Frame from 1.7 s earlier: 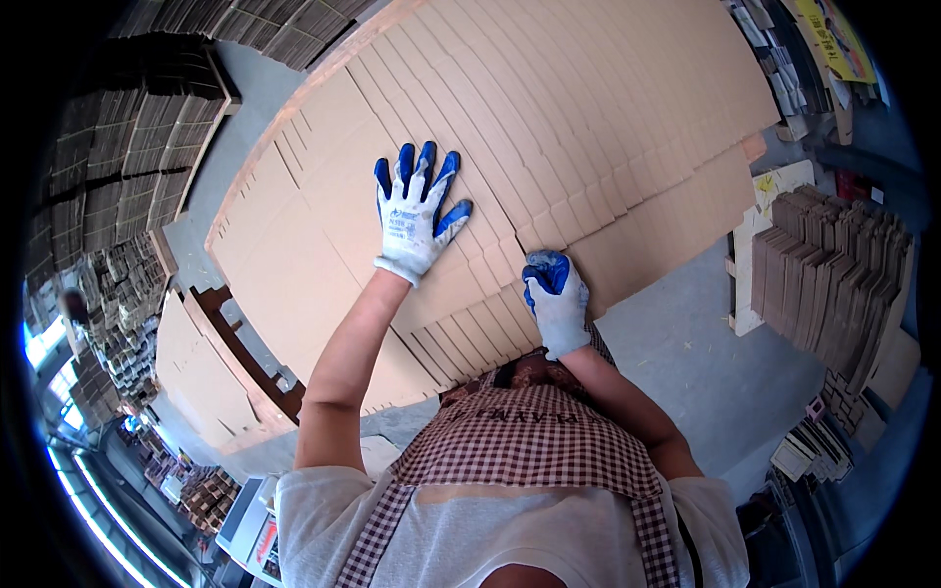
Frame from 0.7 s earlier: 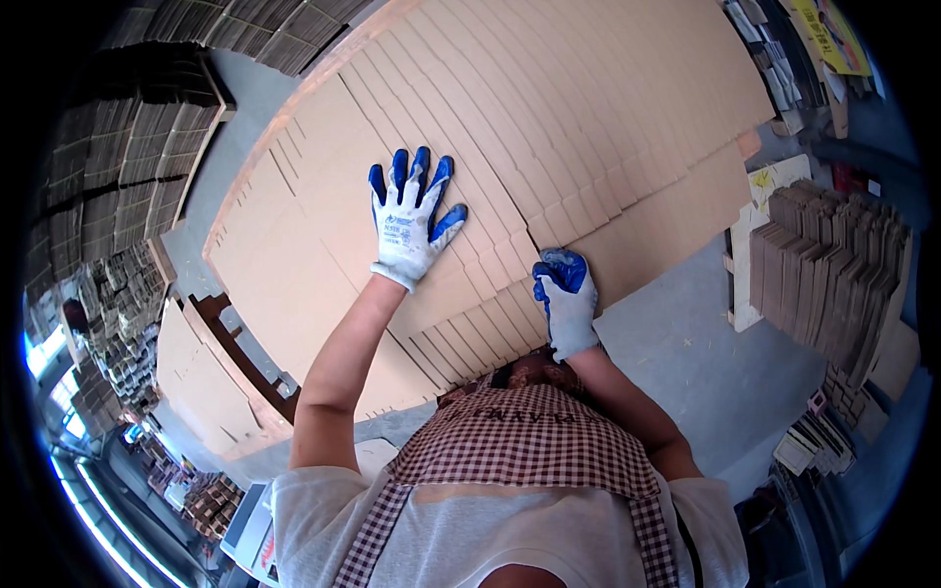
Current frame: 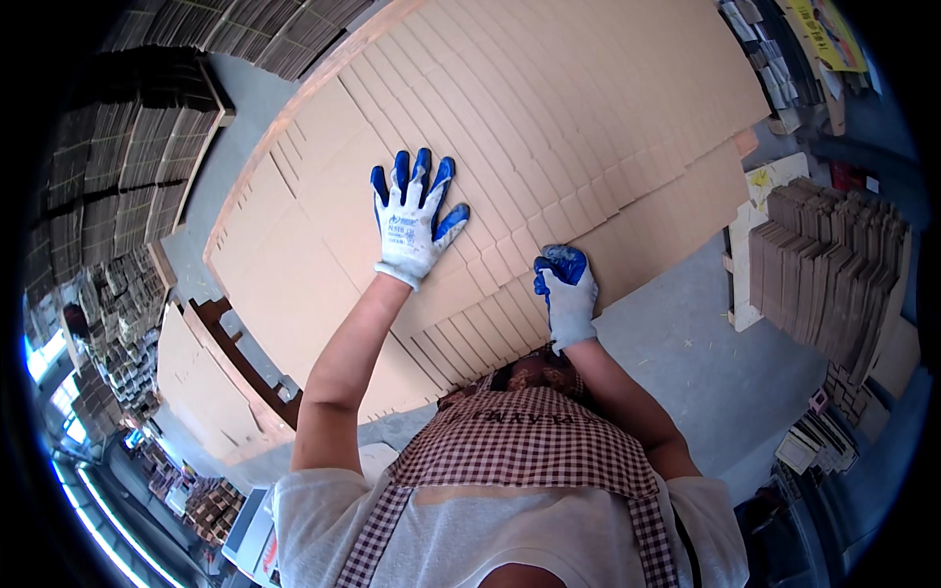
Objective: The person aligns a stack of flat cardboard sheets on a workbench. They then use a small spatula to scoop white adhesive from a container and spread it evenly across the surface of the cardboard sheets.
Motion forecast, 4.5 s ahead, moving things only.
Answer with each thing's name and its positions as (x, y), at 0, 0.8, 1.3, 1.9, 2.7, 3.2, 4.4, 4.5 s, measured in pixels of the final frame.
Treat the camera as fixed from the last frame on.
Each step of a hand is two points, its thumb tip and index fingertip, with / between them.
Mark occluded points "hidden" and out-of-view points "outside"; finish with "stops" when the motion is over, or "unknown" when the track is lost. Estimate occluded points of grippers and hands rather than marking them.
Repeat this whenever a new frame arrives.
fanned stack of flat cardboard sheets: (541, 125) (563, 89) (563, 89) (563, 89) (555, 94) (552, 99) (564, 108) (564, 108)
left hand: (461, 212)/(451, 163) (528, 256)/(534, 195) (637, 208)/(641, 160) (640, 183)/(647, 142) (640, 211)/(606, 198) (655, 213)/(622, 219) (662, 195)/(630, 197) (661, 194)/(629, 194)
right hand: (539, 267)/(547, 252) (609, 249)/(608, 235) (701, 246)/(698, 233) (756, 243)/(752, 234) outside outside outside outside

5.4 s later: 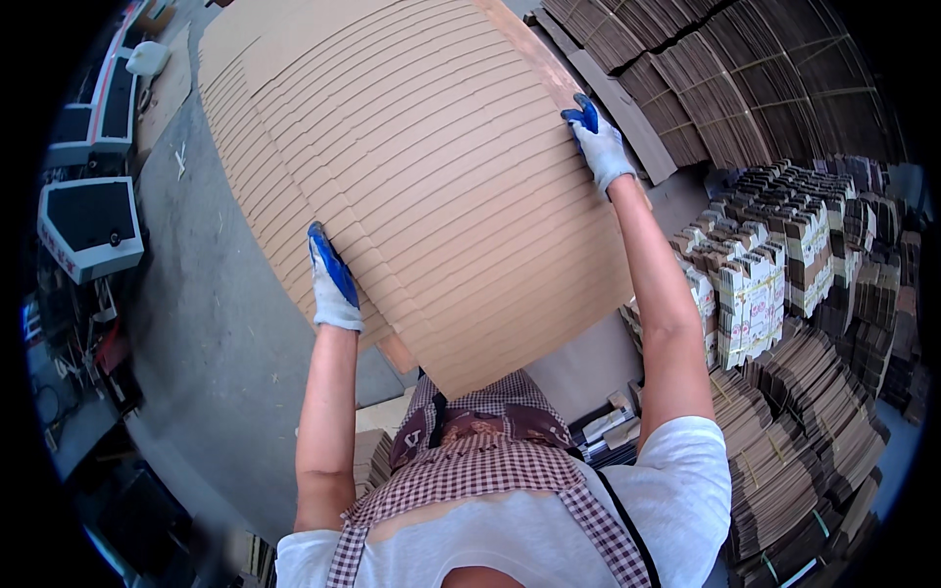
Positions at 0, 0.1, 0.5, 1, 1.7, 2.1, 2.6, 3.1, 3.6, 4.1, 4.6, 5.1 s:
fanned stack of flat cardboard sheets: (438, 179) (439, 181) (433, 182) (431, 183) (433, 182) (436, 183) (432, 180) (438, 189) (440, 198) (463, 184) stops
left hand: (315, 230)/(326, 218) (317, 232)/(324, 221) (320, 234)/(326, 221) (318, 234)/(327, 220) (362, 242)/(325, 215) (358, 245)/(328, 215) (356, 246)/(328, 210) (367, 298)/(343, 284) (360, 311)/(358, 295) (385, 324)/(368, 300) (574, 372)/(577, 356) (652, 340)/(647, 332)
right hand: (567, 120)/(571, 98) (563, 130)/(567, 105) (561, 129)/(559, 102) (564, 126)/(557, 100) (555, 120)/(558, 100) (556, 121)/(562, 97) (549, 116)/(549, 89) (601, 158)/(605, 144) (586, 173)/(594, 155) (614, 265)/(632, 251) (633, 373)/(620, 367) (658, 367)/(652, 359)

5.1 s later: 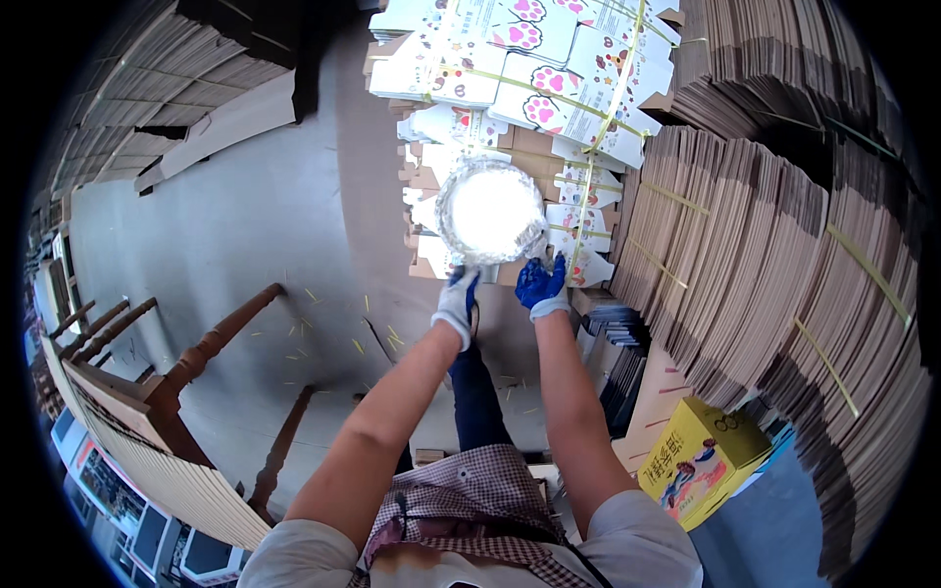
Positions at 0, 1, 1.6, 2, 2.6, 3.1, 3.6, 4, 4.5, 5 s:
plastic-lined bowl of white glue: (490, 210) (457, 389) outside (286, 585) outside (227, 583) (187, 560) (168, 540) (159, 531) (155, 518)
small glue brush (spatula): (541, 250) (554, 350) (304, 569) (218, 562) outside outside (187, 570) (174, 563) (169, 553) (174, 537)
left hand: (471, 275)/(465, 264) (399, 364)/(416, 340) outside outside/(278, 581) outside outside/(222, 579) (190, 571)/(178, 553) (162, 545)/(155, 529) (150, 534)/(143, 518) unknown
right hand: (562, 251)/(538, 257) (584, 329)/(580, 369) (287, 584)/(289, 575) (204, 566)/(214, 565) outside outside (191, 578)/(183, 570) (176, 569)/(168, 563) (169, 557)/(163, 555) (173, 545)/(171, 540)

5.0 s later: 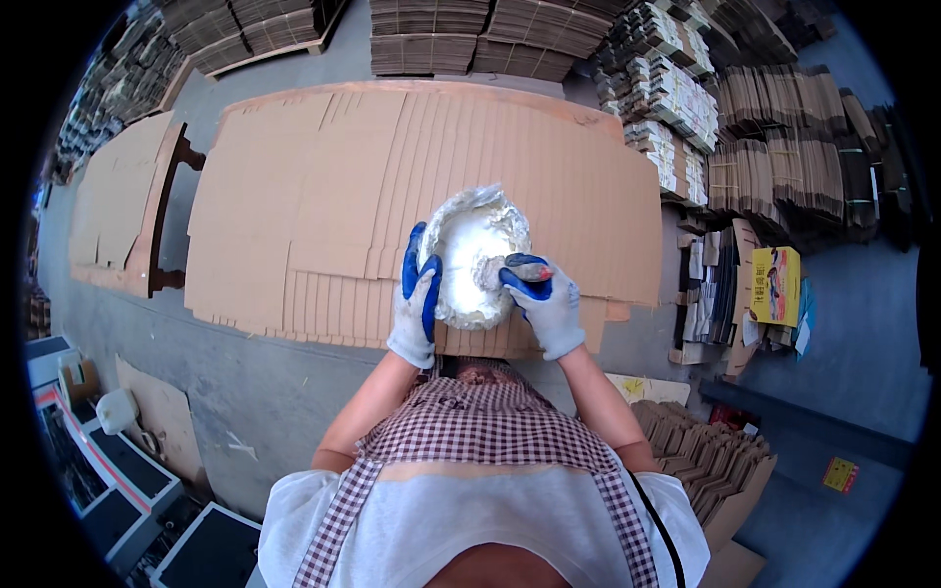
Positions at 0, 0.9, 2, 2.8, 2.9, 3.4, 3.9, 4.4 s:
plastic-lined bowl of white glue: (462, 247) (454, 223) (305, 185) stops
small glue brush (spatula): (512, 272) (545, 236) (557, 229) (427, 142) (421, 140) (409, 188) (607, 241) (570, 205)
right hand: (508, 281)/(524, 260) (563, 230)/(547, 235) (576, 230)/(562, 235) (433, 139)/(433, 133) (422, 139)/(428, 135) (400, 197)/(415, 184) (608, 245)/(621, 246) (563, 209)/(576, 201)

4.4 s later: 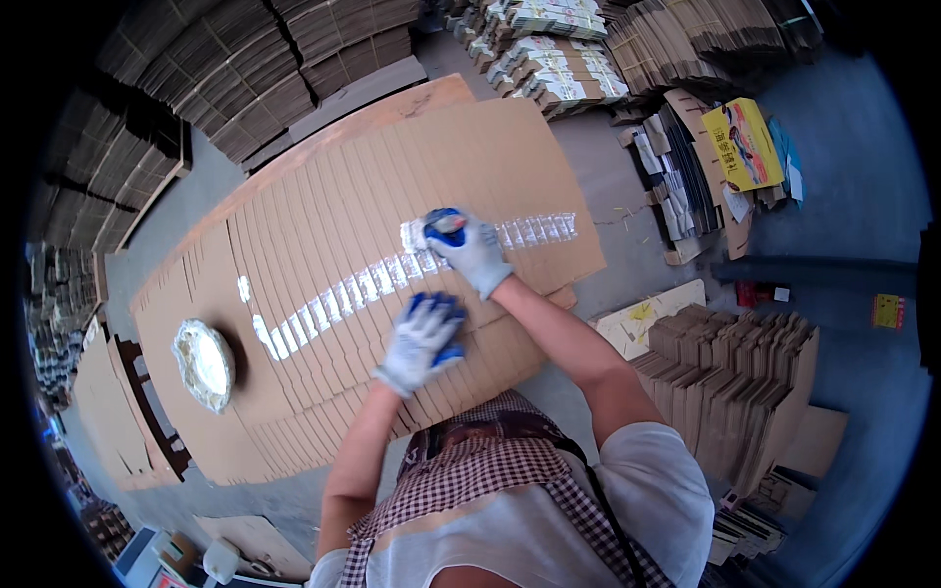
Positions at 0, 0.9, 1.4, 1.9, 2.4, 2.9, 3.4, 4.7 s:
small glue brush (spatula): (434, 229) (564, 177) (600, 168) (430, 203) (516, 174) (566, 156) (560, 149) (592, 204)
left hand: (461, 356)/(456, 315) (492, 333)/(488, 292) (498, 337)/(494, 293) (495, 338)/(491, 297) (501, 334)/(495, 292) (499, 337)/(496, 294) (492, 338)/(488, 295) (489, 335)/(488, 292)
right hand: (427, 241)/(441, 217) (558, 180)/(570, 171) (600, 158)/(610, 156) (438, 193)/(435, 190) (504, 179)/(518, 171) (553, 153)/(564, 150) (556, 148)/(570, 141) (582, 214)/(583, 195)

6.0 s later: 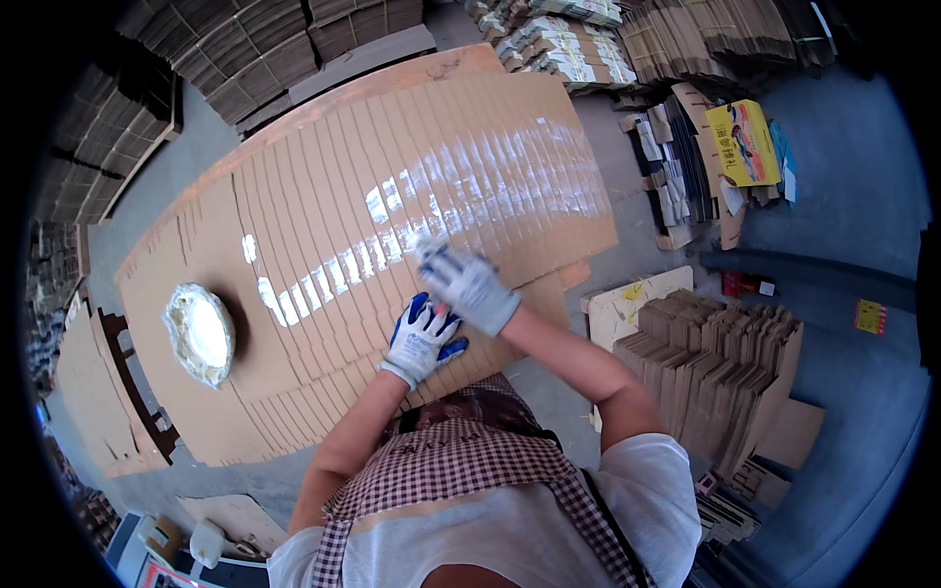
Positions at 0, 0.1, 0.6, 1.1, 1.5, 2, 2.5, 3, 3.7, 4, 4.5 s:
small glue brush (spatula): (434, 265) (514, 184) (540, 169) (527, 137) (534, 129) (567, 125) (573, 121) (574, 148) (519, 116) (505, 119) (425, 137)
right hand: (446, 275)/(434, 263) (512, 208)/(505, 186) (515, 180)/(527, 165) (495, 141)/(513, 135) (515, 128)/(535, 124) (559, 118)/(578, 119) (568, 113)/(587, 109) (563, 144)/(578, 138) (505, 111)/(526, 106) (484, 117)/(510, 108) (427, 131)/(449, 116)

